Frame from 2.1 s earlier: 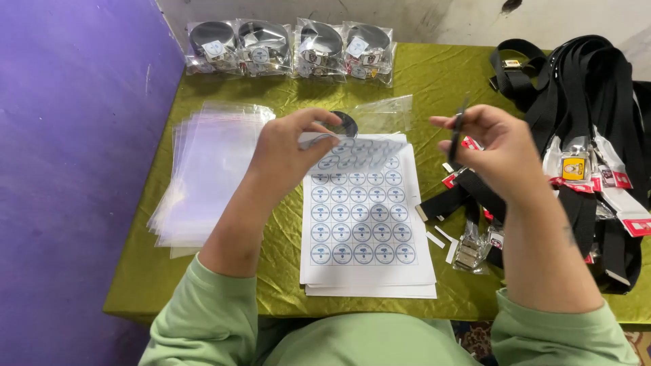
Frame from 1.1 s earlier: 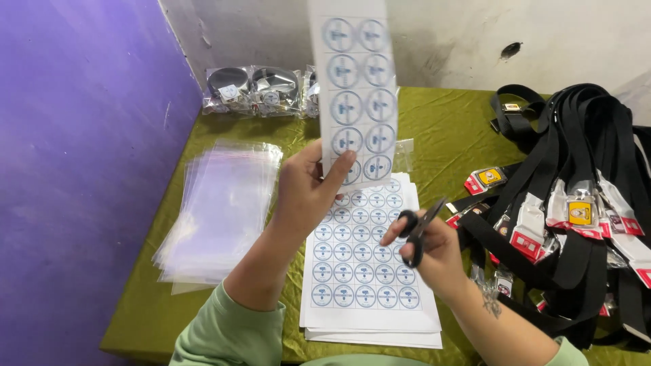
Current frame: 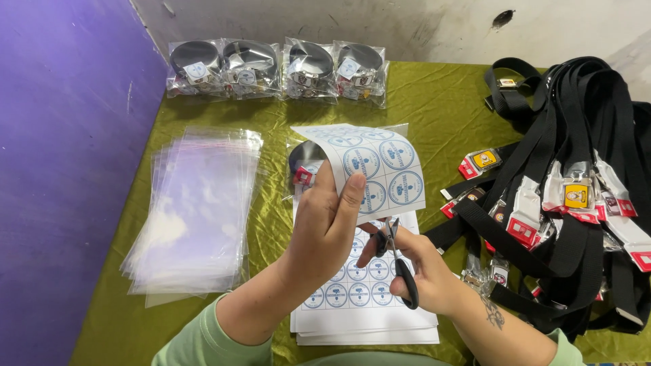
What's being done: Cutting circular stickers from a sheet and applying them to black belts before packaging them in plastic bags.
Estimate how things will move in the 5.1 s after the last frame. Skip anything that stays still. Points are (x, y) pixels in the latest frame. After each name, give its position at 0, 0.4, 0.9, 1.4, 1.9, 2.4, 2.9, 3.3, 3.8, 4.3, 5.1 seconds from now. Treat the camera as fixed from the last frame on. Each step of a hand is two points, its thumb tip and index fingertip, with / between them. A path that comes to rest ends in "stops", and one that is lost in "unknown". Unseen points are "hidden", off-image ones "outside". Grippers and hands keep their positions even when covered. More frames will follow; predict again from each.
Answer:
black-handled scissors: (395, 254) (399, 254) (402, 255) (400, 254) (400, 253) (400, 250) (399, 255) (405, 257) (403, 256) (408, 257) (399, 259)
strip of round blue stickers: (374, 165) (381, 169) (387, 177) (387, 175) (387, 173) (387, 173) (386, 172) (393, 176) (393, 177) (400, 185) (373, 136)
left hand: (359, 179)/(354, 195) (362, 183)/(355, 201) (368, 187)/(358, 209) (367, 190)/(359, 211) (369, 196)/(362, 212) (369, 199)/(358, 216) (372, 202)/(361, 202) (381, 205)/(369, 205) (383, 206)/(370, 209) (389, 213)/(375, 216) (374, 200)/(357, 158)
right hand: (398, 288)/(362, 232) (401, 285)/(367, 230) (405, 287)/(371, 250) (401, 286)/(369, 255) (394, 284)/(382, 273) (389, 275)/(387, 272) (379, 275)/(389, 275) (393, 282)/(390, 274) (387, 274)/(392, 275) (393, 276)/(394, 274) (382, 274)/(391, 274)

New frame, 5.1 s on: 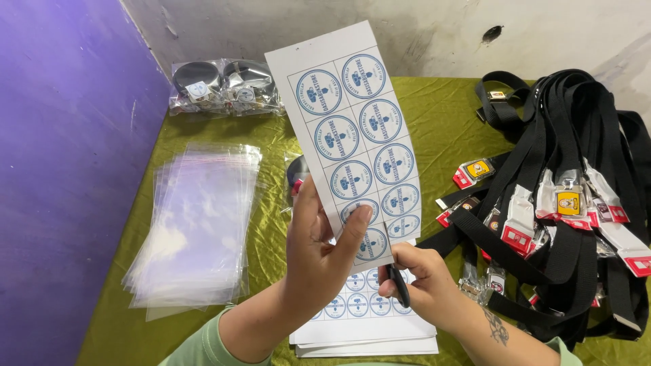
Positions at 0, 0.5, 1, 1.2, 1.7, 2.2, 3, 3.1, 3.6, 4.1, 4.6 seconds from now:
black-handled scissors: (394, 268) (396, 266) (400, 269) (402, 274) (404, 276) (398, 272) (395, 272) stops
strip of round blue stickers: (361, 150) (366, 158) (373, 164) (374, 170) (379, 174) (367, 177) (374, 184) (373, 184) (373, 183) (367, 190) (368, 187)
left hand: (363, 211)/(347, 171) (369, 214)/(355, 168) (375, 217)/(359, 169) (377, 220)/(361, 169) (380, 223)/(364, 171) (367, 218)/(348, 170) (365, 219)/(349, 185) (366, 218)/(350, 186) (364, 215)/(351, 183) (366, 212)/(359, 197) (364, 211)/(347, 217)
right hand: (377, 283)/(386, 284) (378, 283)/(386, 282) (380, 287)/(385, 283) (385, 290)/(387, 280) (382, 291)/(383, 276) (381, 292)/(379, 276) (381, 299)/(376, 278) (382, 300)/(375, 276) (376, 295)/(373, 276) stops

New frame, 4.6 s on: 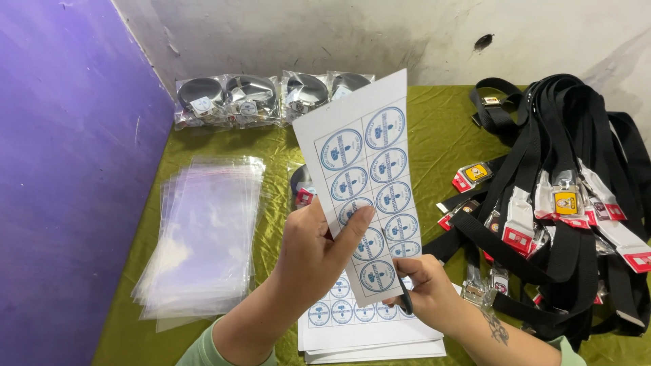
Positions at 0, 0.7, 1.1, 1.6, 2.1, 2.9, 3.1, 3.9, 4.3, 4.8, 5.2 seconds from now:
strip of round blue stickers: (370, 193) (371, 195) (372, 196) (378, 202) (382, 205) (389, 208) (389, 209) (384, 209) (377, 220) (385, 228) (385, 228)
left hand: (367, 216)/(351, 223) (367, 217)/(351, 229) (367, 217)/(350, 231) (372, 220)/(364, 219) (374, 223)/(360, 234) (382, 229)/(373, 233) (382, 229)/(376, 228) (380, 233)/(375, 236) (364, 215)/(344, 236) (371, 223)/(355, 236) (369, 222)/(360, 226)
right hand: (380, 300)/(376, 283) (379, 295)/(374, 280) (382, 300)/(381, 287) (381, 285)/(370, 262) (379, 288)/(380, 281) (384, 287)/(381, 275) (385, 284)/(379, 274) (386, 284)/(385, 280) (383, 291)/(377, 275) (385, 287)/(381, 278) (384, 286)/(382, 280)

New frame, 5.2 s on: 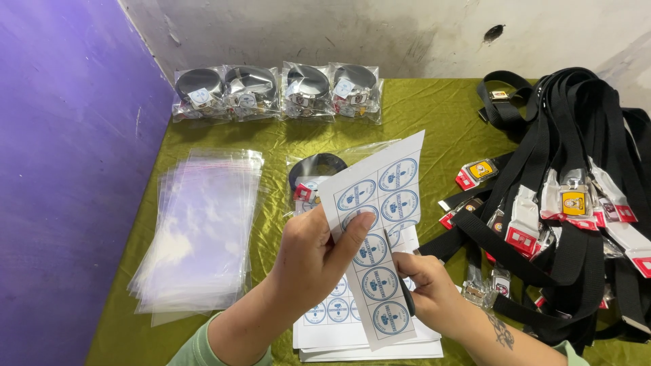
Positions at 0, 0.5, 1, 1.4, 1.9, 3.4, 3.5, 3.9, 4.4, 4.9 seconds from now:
strip of round blue stickers: (381, 229) (386, 233) (389, 236) (389, 236) (376, 243) (386, 254) (387, 256) (387, 255) (380, 256) (385, 261)
left hand: (365, 223)/(356, 226) (372, 228)/(352, 239) (376, 230)/(357, 242) (378, 230)/(356, 244) (358, 216)/(342, 231) (375, 230)/(357, 243) (377, 232)/(360, 244) (380, 232)/(363, 241) (366, 223)/(351, 240) (374, 227)/(360, 240)

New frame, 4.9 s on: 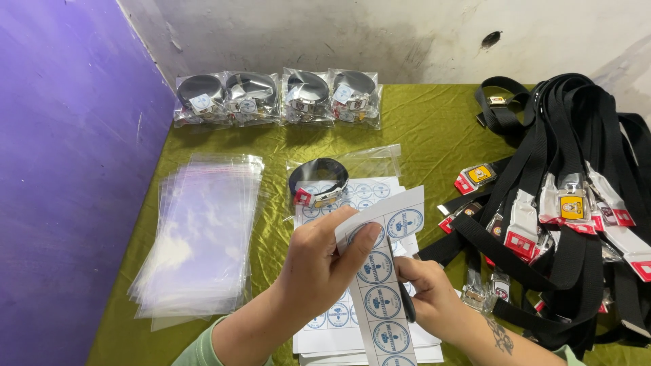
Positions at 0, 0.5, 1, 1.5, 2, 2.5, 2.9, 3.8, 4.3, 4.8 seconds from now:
black-handled scissors: (401, 283) (402, 284) (400, 283) (401, 286) (401, 286) (401, 282) (402, 281) (404, 270) (403, 259) (425, 224)
strip of round blue stickers: (384, 264) (387, 269) (386, 272) (384, 272) (385, 272) (387, 275) (388, 280) (388, 277) (389, 223) (397, 229)
strip of round blue stickers: hidden hidden hidden hidden hidden hidden hidden hidden (364, 271) (355, 249)
left hand: (373, 231)/(360, 244) (379, 238)/(364, 252) (379, 244)/(365, 242) (371, 234)/(362, 242) (371, 234)/(362, 243) (378, 235)/(369, 240) (382, 241)/(372, 253) (389, 239)/(378, 248) (372, 209)/(361, 196) (371, 211)/(371, 196)
right hand: (381, 294)/(382, 287) (381, 295)/(383, 285) (383, 291)/(384, 286) (382, 295)/(386, 289) (383, 292)/(381, 286) (379, 292)/(378, 281) (379, 291)/(382, 284) (380, 283)/(379, 277) (390, 267)/(391, 273) (383, 239)/(391, 222)

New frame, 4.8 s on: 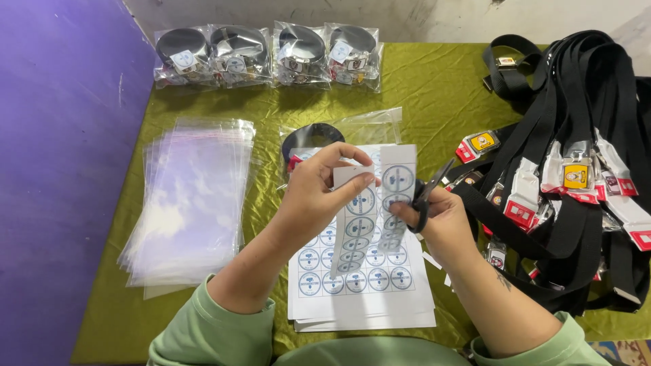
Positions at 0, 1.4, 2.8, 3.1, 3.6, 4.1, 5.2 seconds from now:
black-handled scissors: (426, 193) (485, 167) (451, 177) (479, 178) (463, 188) (406, 235) (412, 241)
strip of round blue stickers: (397, 198) (450, 167) (354, 224) (371, 219) (360, 206) (311, 187) (328, 202)
strip of round blue stickers: (353, 220) (345, 237) stops
left hand: (371, 179)/(371, 163) (401, 214)/(396, 197) (378, 221)/(363, 245) (360, 192)/(393, 240) (408, 206)/(405, 203) (372, 179)/(372, 191) (397, 206)/(380, 224)
right hand: (382, 209)/(390, 191) (448, 166)/(449, 161) (423, 190)/(414, 179) (440, 186)/(442, 179) (420, 189)/(424, 195) (384, 251)/(382, 237) (409, 268)/(377, 243)

